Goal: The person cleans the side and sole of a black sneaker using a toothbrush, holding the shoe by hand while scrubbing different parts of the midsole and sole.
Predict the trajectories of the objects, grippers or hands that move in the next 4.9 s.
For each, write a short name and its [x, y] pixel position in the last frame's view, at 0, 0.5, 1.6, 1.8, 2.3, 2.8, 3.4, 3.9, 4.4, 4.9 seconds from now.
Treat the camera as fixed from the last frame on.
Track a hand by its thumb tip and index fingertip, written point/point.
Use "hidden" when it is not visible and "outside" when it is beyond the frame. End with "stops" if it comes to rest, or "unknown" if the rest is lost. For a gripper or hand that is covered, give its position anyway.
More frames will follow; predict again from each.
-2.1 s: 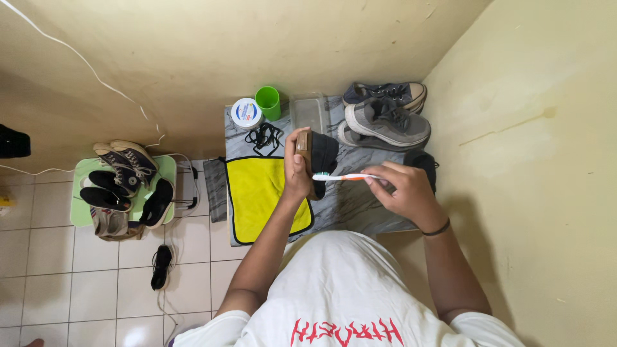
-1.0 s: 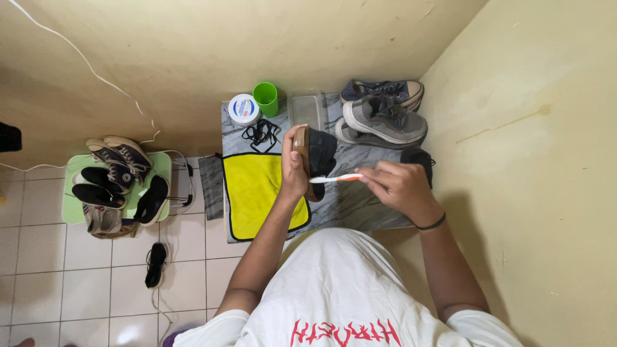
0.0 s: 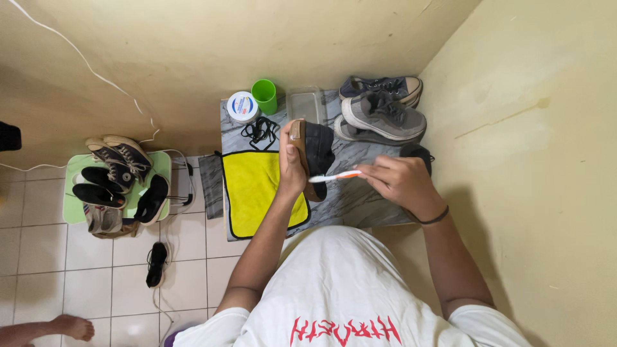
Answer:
white and orange toothbrush: [346, 174] [346, 179] [358, 147] [355, 162] [355, 166] [356, 154] [355, 158] [349, 165] [356, 163] [351, 171]
left hand: [285, 146]/[299, 120] [280, 146]/[300, 118] [294, 148]/[310, 122] [291, 148]/[308, 122] [296, 162]/[308, 128] [296, 168]/[306, 131] [291, 170]/[302, 133] [288, 157]/[300, 125] [294, 162]/[303, 131] [293, 162]/[303, 129]
right hand: [364, 172]/[356, 168] [363, 176]/[355, 172] [374, 150]/[363, 146] [373, 159]/[362, 157] [370, 166]/[360, 162] [370, 155]/[362, 152] [370, 162]/[362, 157] [366, 163]/[357, 159] [369, 165]/[359, 162] [365, 170]/[358, 166]

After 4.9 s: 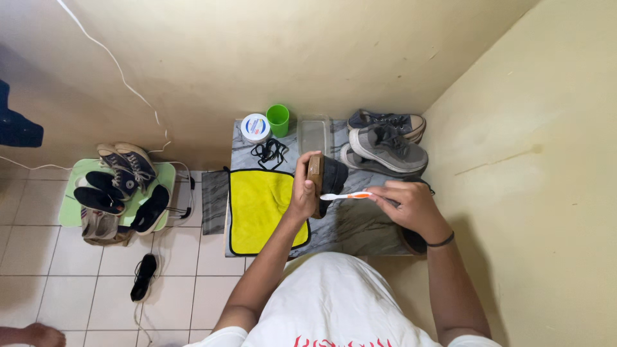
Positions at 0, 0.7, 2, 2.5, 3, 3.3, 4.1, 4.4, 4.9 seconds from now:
white and orange toothbrush: [358, 195] [363, 188] [365, 181] [360, 184] [370, 170] [368, 177] [358, 192] [369, 182] [372, 182]
left hand: [304, 181]/[315, 151] [307, 183]/[319, 152] [296, 162]/[314, 140] [299, 170]/[318, 145] [304, 171]/[319, 144] [303, 174]/[325, 148] [303, 170]/[319, 146] [297, 170]/[317, 145] [301, 179]/[313, 148]
right hand: [372, 195]/[365, 190] [377, 191]/[368, 188] [380, 181]/[371, 178] [375, 186]/[368, 183] [388, 177]/[380, 172] [385, 178]/[376, 175] [376, 193]/[367, 190] [382, 190]/[373, 185] [385, 191]/[377, 186]

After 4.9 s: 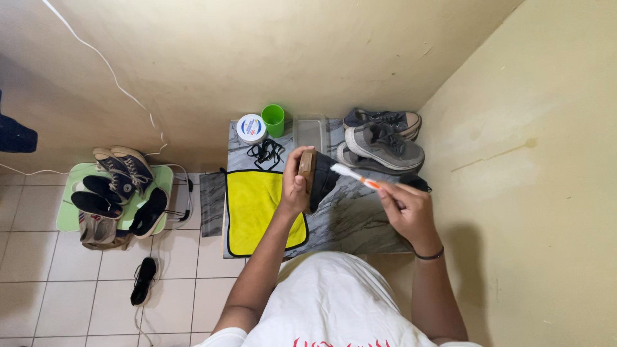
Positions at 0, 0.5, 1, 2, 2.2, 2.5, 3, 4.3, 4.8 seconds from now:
white and orange toothbrush: [367, 181] [362, 183] [360, 183] [348, 193] [360, 179] [351, 187] [346, 194] [352, 176] [349, 183]
left hand: [296, 179]/[308, 148] [297, 192]/[320, 158] [282, 187]/[318, 159] [291, 171]/[311, 149] [292, 166]/[312, 146] [290, 158]/[304, 141] [293, 158]/[306, 143] [286, 156]/[307, 143] [285, 159]/[306, 143]
right hand: [380, 190]/[372, 185] [374, 188]/[364, 185] [372, 188]/[362, 185] [364, 196]/[358, 194] [373, 187]/[367, 178] [366, 189]/[361, 183] [363, 194]/[355, 192] [365, 180]/[356, 175] [361, 185]/[354, 181]

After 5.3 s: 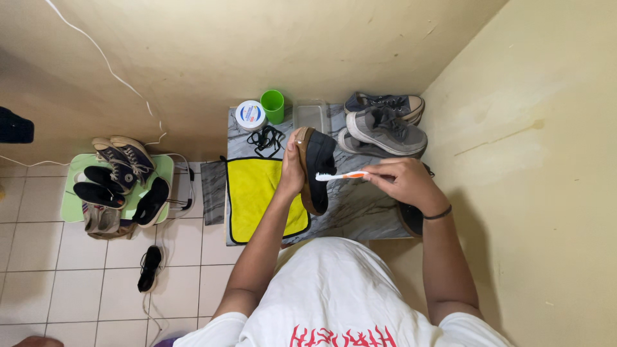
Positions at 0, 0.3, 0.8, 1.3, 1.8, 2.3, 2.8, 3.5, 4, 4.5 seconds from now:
black sneaker with gum sole: [314, 168] [314, 167] [310, 172] [304, 178] [308, 180] [322, 150] [329, 149] [325, 155] [319, 158] [312, 161]
white and orange toothbrush: [352, 174] [351, 173] [360, 156] [349, 164] [361, 162] [364, 156] [367, 160] [374, 162] [367, 161] [364, 162]
left hand: [286, 143]/[309, 128] [286, 142]/[308, 127] [284, 148]/[321, 139] [276, 137]/[324, 148] [267, 131]/[308, 131] [286, 145]/[301, 141] [338, 185]/[311, 142] [324, 187]/[314, 141] [318, 189]/[308, 143] [313, 189]/[308, 143]
right hand: [367, 177]/[359, 169] [366, 173]/[357, 169] [371, 164]/[363, 161] [360, 173]/[355, 173] [348, 182]/[358, 186] [328, 191]/[352, 165] [358, 180]/[361, 180] [379, 174]/[379, 173] [375, 172]/[377, 169] [372, 176]/[374, 171]

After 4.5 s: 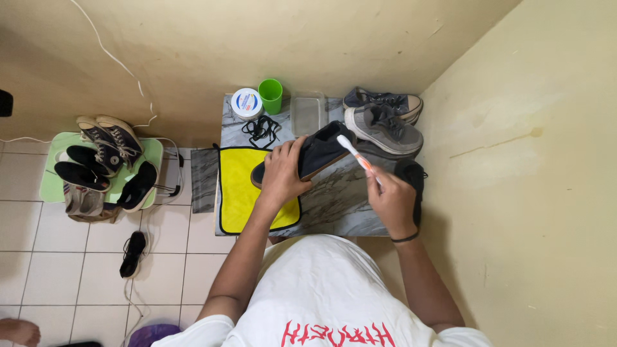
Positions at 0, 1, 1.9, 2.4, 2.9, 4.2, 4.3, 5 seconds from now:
black sneaker with gum sole: [308, 154] [308, 155] [316, 152] [319, 149] [324, 153] [317, 154] stops
white and orange toothbrush: [361, 159] [348, 166] [372, 158] [371, 161] [353, 174] [377, 146] [366, 151] [352, 161]
right hand: [368, 174]/[370, 169] [356, 177]/[355, 172] [380, 170]/[380, 165] [379, 174]/[378, 168] [359, 185]/[359, 178] [383, 160]/[379, 163] [372, 165]/[372, 170] [365, 172]/[358, 163]

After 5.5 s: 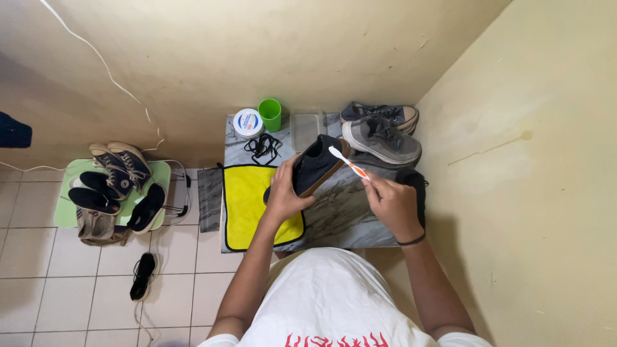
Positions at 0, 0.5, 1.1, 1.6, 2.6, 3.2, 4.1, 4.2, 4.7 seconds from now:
black sneaker with gum sole: [313, 167] [311, 167] [311, 166] [318, 167] [326, 165] [319, 159] stops
white and orange toothbrush: [356, 169] [344, 180] [355, 169] [371, 166] [355, 170] [353, 178] [356, 175] [344, 195] [351, 190]
left hand: [311, 199]/[300, 155] [312, 199]/[300, 154] [311, 198]/[299, 154] [313, 199]/[302, 153] [320, 203]/[306, 155] [322, 210]/[299, 155] [317, 202]/[304, 150] [315, 203]/[302, 154] [315, 216]/[305, 165]
right hand: [367, 182]/[364, 175] [356, 187]/[352, 182] [363, 183]/[362, 176] [379, 179]/[377, 172] [366, 183]/[363, 175] [363, 187]/[358, 178] [366, 187]/[361, 177] [354, 201]/[347, 194] [361, 197]/[354, 192]

